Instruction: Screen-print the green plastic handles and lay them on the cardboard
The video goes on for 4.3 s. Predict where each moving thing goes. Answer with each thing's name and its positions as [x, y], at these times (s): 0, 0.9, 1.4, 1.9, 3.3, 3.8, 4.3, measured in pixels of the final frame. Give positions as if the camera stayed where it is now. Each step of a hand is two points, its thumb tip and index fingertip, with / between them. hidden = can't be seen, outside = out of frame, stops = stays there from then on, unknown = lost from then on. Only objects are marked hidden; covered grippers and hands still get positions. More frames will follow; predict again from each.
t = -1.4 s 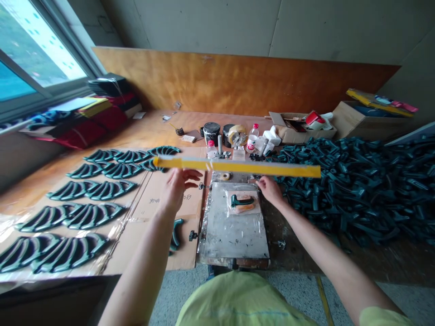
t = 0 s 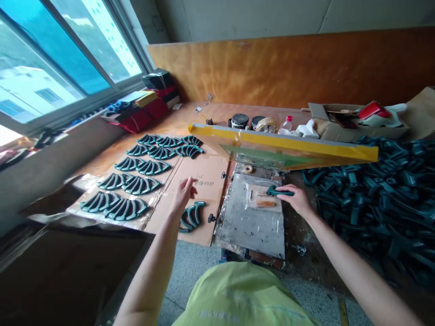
screen-printing frame with green mesh: [272, 150] [254, 184] [247, 212] [247, 211] [283, 149] stops
small ink-covered squeegee: [265, 150] [265, 150] [258, 174] [259, 188] hidden hidden hidden
green plastic handle: [279, 192] hidden hidden hidden [233, 209] [197, 226] [172, 238]
left hand: [192, 178]/[196, 183] [210, 163]/[218, 171] [221, 202]/[217, 193] [220, 201]/[219, 196] [234, 210]/[238, 215] unknown

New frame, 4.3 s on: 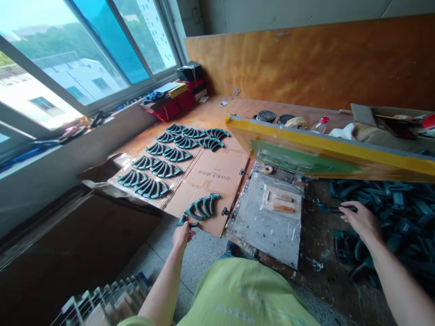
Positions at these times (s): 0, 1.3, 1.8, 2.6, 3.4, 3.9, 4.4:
screen-printing frame with green mesh: [313, 154] [313, 154] [313, 154] [272, 200] [261, 213] [261, 213] [282, 177]
small ink-covered squeegee: hidden hidden hidden [291, 160] [282, 202] [278, 189] [293, 157]
nested bunch of green plastic handles: [206, 206] [206, 199] [206, 199] [217, 200] stops
green plastic handle: [192, 213] [193, 202] stops
green plastic handle: [187, 222] [187, 207] stops
left hand: [189, 221]/[192, 229] [215, 206]/[212, 204] [217, 202]/[212, 199] [230, 166]/[238, 174] [235, 199]/[233, 193] [235, 198]/[233, 192] [234, 150]/[241, 154]

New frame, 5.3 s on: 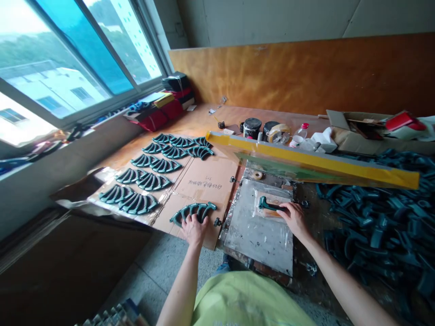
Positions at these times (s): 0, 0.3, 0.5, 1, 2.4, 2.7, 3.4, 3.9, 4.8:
screen-printing frame with green mesh: [292, 164] [292, 164] [292, 164] [292, 164] [292, 164] [292, 164] [263, 205] [254, 220] [253, 219]
small ink-covered squeegee: [279, 165] [279, 165] [279, 165] [279, 165] [279, 165] [279, 165] [279, 165] [269, 192] [272, 178]
nested bunch of green plastic handles: [198, 211] [200, 196] [201, 172] [195, 159] [196, 164] stops
green plastic handle: [183, 216] [187, 195] [192, 171] [186, 160] hidden hidden hidden hidden hidden
green plastic handle: [176, 220] [179, 194] [184, 169] [178, 158] hidden hidden hidden hidden hidden
green plastic handle: [271, 206] [271, 205] [271, 206] [272, 206] [205, 216] stops
green plastic handle: hidden hidden hidden hidden [326, 231] [291, 206] hidden hidden hidden
left hand: [206, 217]/[197, 215] [204, 205]/[199, 202] [204, 184]/[200, 179] [200, 168]/[196, 164] unknown
right hand: [279, 209]/[279, 208] [279, 210]/[280, 208] [279, 211]/[282, 209] [282, 212]/[285, 212] [321, 234]/[324, 232] [293, 213]/[289, 207] [298, 193]/[294, 185] [274, 196]/[271, 195] [273, 184]/[268, 169]

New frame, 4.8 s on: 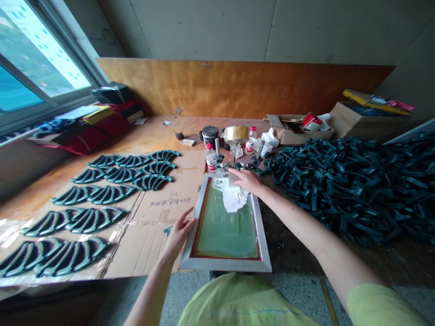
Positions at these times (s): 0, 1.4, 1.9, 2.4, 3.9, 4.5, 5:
screen-printing frame with green mesh: [228, 222] [215, 161] [225, 160] [227, 222] [231, 181] [221, 160] [221, 160]
small ink-covered squeegee: [235, 177] hidden hidden [235, 175] [236, 166] stops
green plastic handle: hidden [298, 203] [238, 203] hidden [238, 203] [176, 233] [154, 249]
right hand: [237, 183]/[230, 170] [296, 211]/[294, 204] [242, 206]/[237, 204] [240, 181]/[236, 171] unknown

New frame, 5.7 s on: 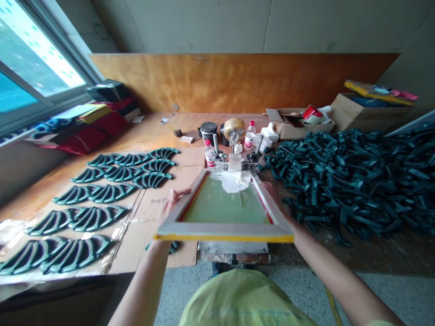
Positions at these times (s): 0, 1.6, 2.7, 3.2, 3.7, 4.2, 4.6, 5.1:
screen-printing frame with green mesh: [228, 201] [230, 199] [230, 155] [230, 155] [230, 205] [228, 216] stops
small ink-covered squeegee: [235, 163] [235, 163] [235, 163] [235, 163] [235, 163] [231, 180] [238, 194] [233, 175]
green plastic handle: hidden hidden [286, 200] [236, 198] hidden hidden hidden hidden
left hand: [177, 192]/[189, 192] [173, 186]/[189, 188] [153, 255]/[159, 265] [167, 195]/[169, 200] [177, 192]/[189, 192] [197, 220]/[195, 211] [197, 219]/[196, 212] [195, 217]/[193, 210]
right hand: [255, 190]/[250, 183] [254, 160]/[253, 153] [289, 205]/[291, 206] [240, 202]/[235, 201] unknown

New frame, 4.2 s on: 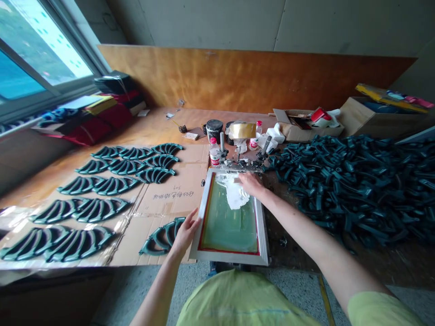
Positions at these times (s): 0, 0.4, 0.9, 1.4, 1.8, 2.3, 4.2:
screen-printing frame with green mesh: [230, 216] [230, 216] [230, 218] [239, 155] [253, 156] stops
small ink-covered squeegee: [238, 180] [245, 195] [240, 176] hidden hidden hidden hidden
green plastic handle: [178, 226] [178, 226] [178, 226] [178, 226] [178, 226] [178, 226] [165, 190]
green plastic handle: [170, 232] [170, 232] [170, 232] [170, 232] [170, 232] [170, 232] [159, 190]
green plastic handle: [162, 236] [162, 236] [162, 236] [162, 236] [162, 236] [162, 236] [151, 190]
green plastic handle: [152, 244] [152, 244] [152, 244] [152, 244] [152, 244] [152, 244] [141, 189]
green plastic handle: hidden hidden hidden [243, 198] [226, 211] [137, 262] [135, 193]
left hand: [200, 218]/[198, 209] [200, 217]/[199, 210] [198, 215]/[196, 207] [182, 154]/[194, 160] [225, 214]/[230, 217] [142, 256]/[149, 258] [160, 198]/[154, 196]
right hand: [241, 184]/[239, 182] [250, 196]/[246, 199] [240, 183]/[235, 174] [257, 192]/[257, 189] [237, 215]/[235, 214] unknown

